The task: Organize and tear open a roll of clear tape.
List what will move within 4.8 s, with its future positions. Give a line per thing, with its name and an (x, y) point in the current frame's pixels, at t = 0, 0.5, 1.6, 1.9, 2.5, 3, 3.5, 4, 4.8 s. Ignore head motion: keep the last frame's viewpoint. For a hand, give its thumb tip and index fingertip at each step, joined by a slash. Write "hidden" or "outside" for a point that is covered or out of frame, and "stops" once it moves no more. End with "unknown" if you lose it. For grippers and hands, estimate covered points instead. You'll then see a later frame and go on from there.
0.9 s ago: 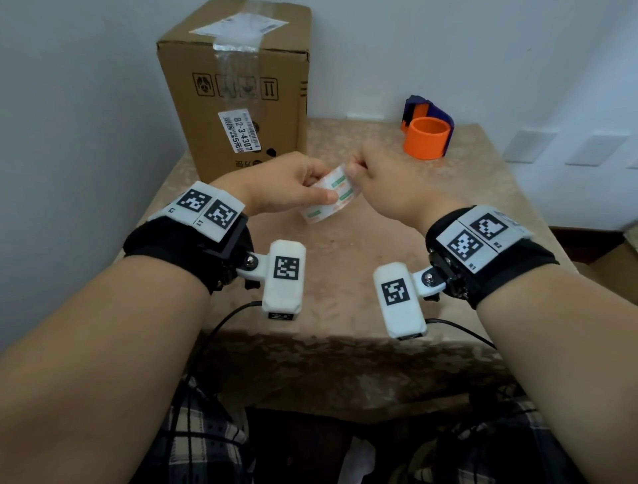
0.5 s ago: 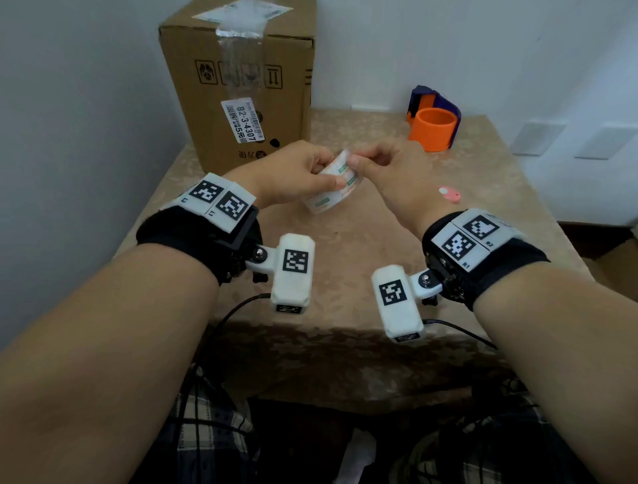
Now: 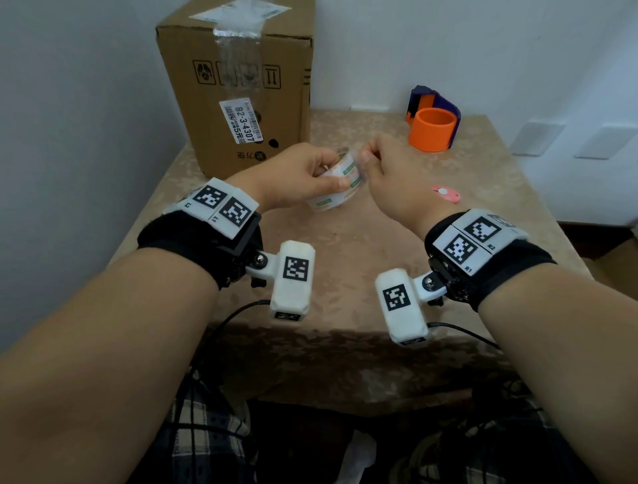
roll of clear tape: (335, 181) (328, 181) (345, 171) (336, 173) (329, 178) (324, 178) (329, 182) (326, 178) (335, 178)
left hand: (352, 183)/(353, 181) (347, 185)/(338, 188) (341, 160)/(343, 168) (335, 165)/(335, 175) (328, 168)/(330, 175) (319, 169)/(322, 175) (333, 176)/(330, 180) (335, 171)/(325, 175) (347, 171)/(346, 135)
right hand: (366, 150)/(364, 160) (346, 160)/(353, 165) (378, 137)/(379, 141) (370, 156)/(364, 150) (369, 174)/(355, 153) (362, 171)/(343, 155) (356, 162)/(358, 160) (360, 147)/(357, 153) (363, 144)/(376, 114)

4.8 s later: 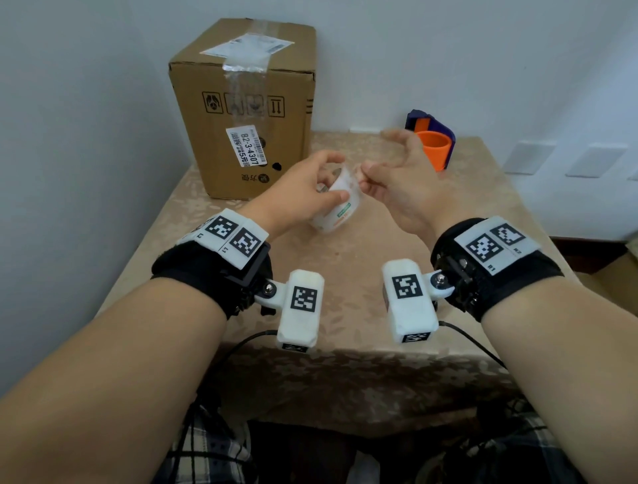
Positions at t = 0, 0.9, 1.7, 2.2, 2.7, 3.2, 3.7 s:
roll of clear tape: (336, 200) (327, 198) (348, 201) (376, 178) (353, 150) (349, 146) (345, 143)
small pink cutter: hidden hidden hidden (440, 211) (433, 209) (396, 163) (393, 161)
left hand: (348, 193)/(347, 159) (345, 179)/(337, 165) (353, 197)/(357, 169) (378, 174)/(376, 167) (349, 158)/(359, 160) (343, 146)/(347, 147) (340, 150)/(342, 151)
right hand: (363, 168)/(375, 140) (353, 168)/(344, 168) (368, 172)/(368, 173) (430, 148)/(422, 132) (424, 220)/(436, 197) (391, 165)/(406, 171) (395, 158)/(407, 165)

